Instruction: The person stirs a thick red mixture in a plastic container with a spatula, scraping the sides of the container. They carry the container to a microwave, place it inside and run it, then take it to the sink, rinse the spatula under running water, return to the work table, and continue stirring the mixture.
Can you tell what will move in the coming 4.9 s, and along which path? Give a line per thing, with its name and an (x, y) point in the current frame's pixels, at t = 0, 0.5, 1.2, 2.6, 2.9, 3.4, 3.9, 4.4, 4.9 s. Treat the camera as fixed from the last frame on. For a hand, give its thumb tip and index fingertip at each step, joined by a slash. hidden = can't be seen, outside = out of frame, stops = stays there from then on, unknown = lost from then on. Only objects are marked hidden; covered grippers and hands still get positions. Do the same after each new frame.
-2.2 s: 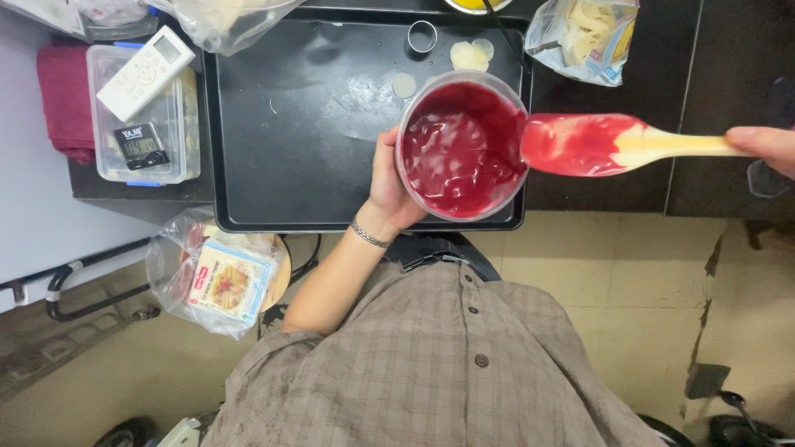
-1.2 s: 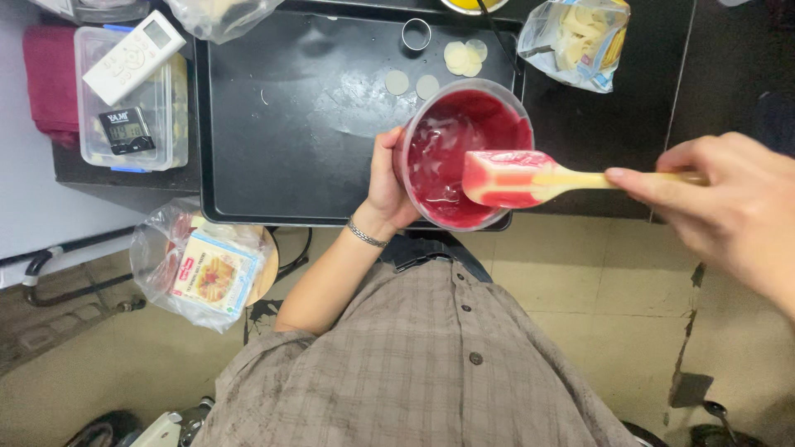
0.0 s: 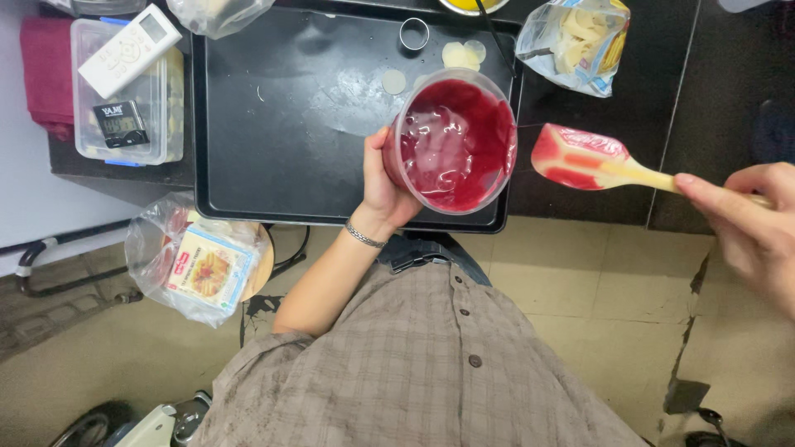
round clear plastic container of red mixture: (453, 143) (453, 134) (431, 124) (391, 135) (376, 166) (285, 228) outside outside outside
cream spatula with yellow handle: (621, 168) (606, 179) (618, 165) (576, 141) (513, 130) (502, 123) hidden hidden hidden
left hand: (385, 128)/(431, 112) (384, 122)/(431, 109) (359, 116)/(404, 96) (335, 130)/(377, 108) (328, 165)/(369, 138) (214, 272)/(231, 212) outside outside outside
right hand: (696, 204)/(672, 180) (686, 210)/(662, 182) (675, 200)/(659, 183) (604, 171)/(605, 158) (534, 146)/(537, 135) (509, 130)/(515, 105) (221, 357)/(203, 349) (78, 446)/outside outside

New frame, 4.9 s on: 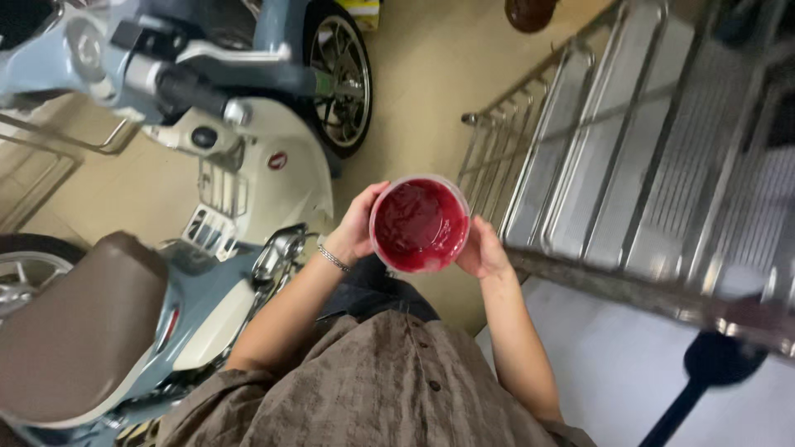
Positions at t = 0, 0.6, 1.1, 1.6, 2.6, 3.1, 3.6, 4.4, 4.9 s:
round clear plastic container of red mixture: (420, 225) (452, 6) outside outside outside outside outside outside outside
left hand: (385, 183)/(407, 191) outside outside outside outside outside outside outside outside
right hand: (477, 217)/(444, 211) outside outside outside outside outside outside outside outside

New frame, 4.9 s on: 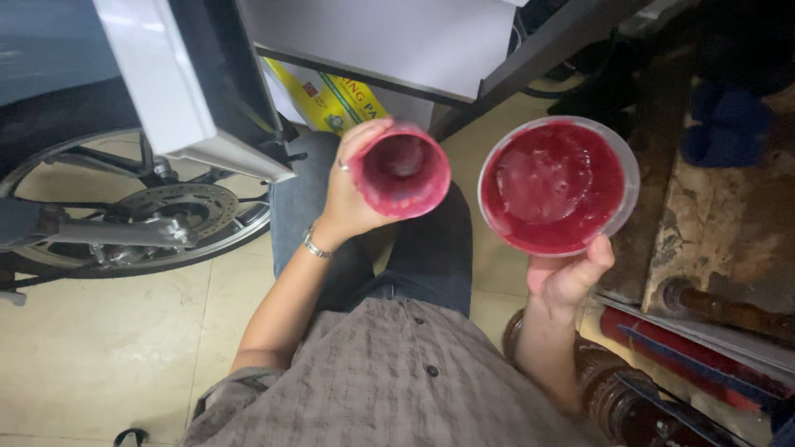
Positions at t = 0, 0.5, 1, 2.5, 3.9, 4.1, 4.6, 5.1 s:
round clear plastic container of red mixture: (558, 186) outside hidden hidden hidden hidden hidden hidden
tall pink-stained plastic measuring cup: (400, 169) (350, 247) (348, 248) (345, 232) hidden hidden hidden hidden
left hand: (418, 203)/(382, 130) (373, 277)/(333, 206) (370, 291)/(338, 205) (367, 271)/(341, 202) unknown
right hand: (603, 237)/(587, 187) outside outside outside (327, 110)/(363, 73) (232, 307)/(208, 244) outside outside

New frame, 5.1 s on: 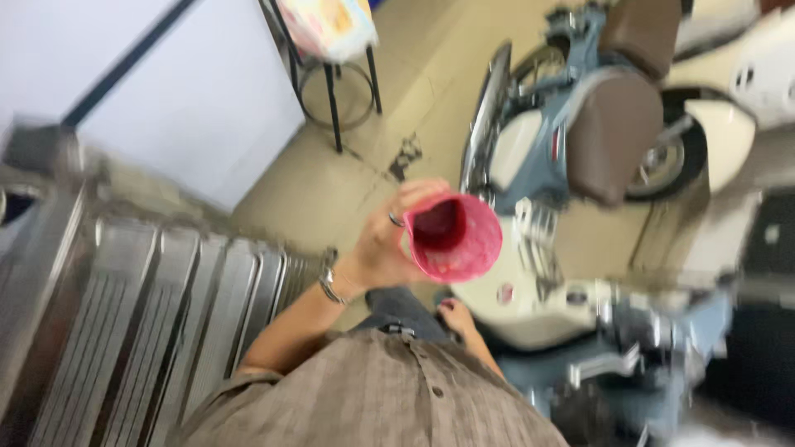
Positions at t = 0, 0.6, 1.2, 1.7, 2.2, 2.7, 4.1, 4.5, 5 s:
tall pink-stained plastic measuring cup: (451, 235) (376, 13) outside outside outside outside outside outside outside
left hand: (456, 268)/(443, 193) (389, 41)/outside outside outside outside outside outside outside outside
right hand: (428, 293)/(432, 289) (442, 112)/(442, 115) (495, 68)/(494, 80) outside outside outside outside outside outside

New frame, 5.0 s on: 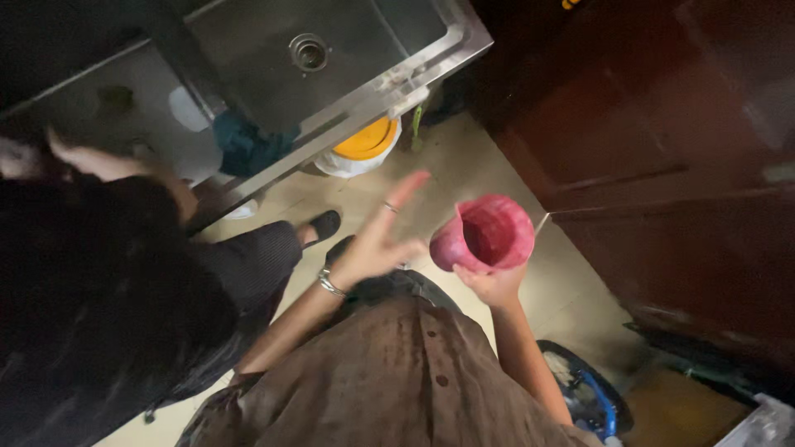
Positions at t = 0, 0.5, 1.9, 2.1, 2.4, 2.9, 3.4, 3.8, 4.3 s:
tall pink-stained plastic measuring cup: (486, 236) (504, 80) outside outside outside outside outside outside outside
left hand: (424, 246)/(413, 174) (390, 24)/outside (381, 43)/(393, 6) (388, 38)/(397, 1) (391, 29)/outside (392, 26)/outside (396, 23)/outside stops
right hand: (454, 266)/(491, 213) (472, 113)/(521, 59) outside outside outside outside outside outside outside

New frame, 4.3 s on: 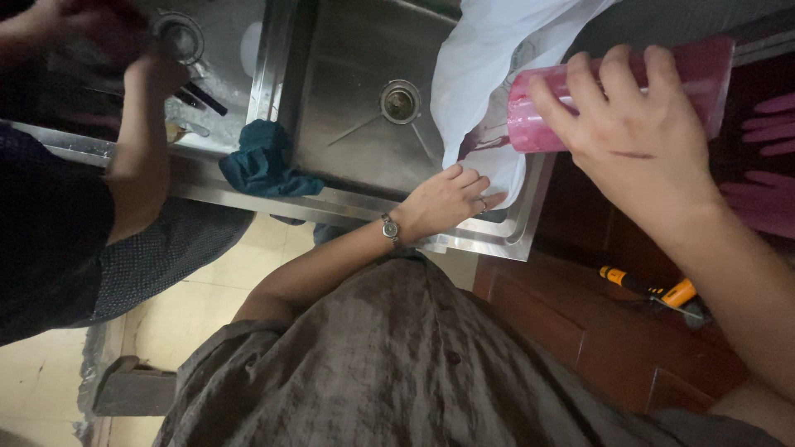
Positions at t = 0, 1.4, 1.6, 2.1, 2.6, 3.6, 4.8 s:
tall pink-stained plastic measuring cup: (617, 98) (578, 155) (620, 132) (723, 123) (717, 124) (491, 106) (224, 35)
white plastic bag: (493, 84) (501, 75) (502, 66) (530, 41) (525, 35) outside outside
left hand: (473, 206)/(504, 190) (464, 192)/(499, 172) (455, 172)/(479, 151) (422, 82)/(425, 69) (403, 55)/(415, 44) (470, 172)/(449, 84) (262, 41)/(238, 33)
right hand: (579, 119)/(547, 71) (610, 163)/(554, 118) (627, 171)/(615, 100) (680, 169)/(714, 112) (670, 171)/(700, 114) (476, 187)/(499, 104) (444, 177)/(447, 168)

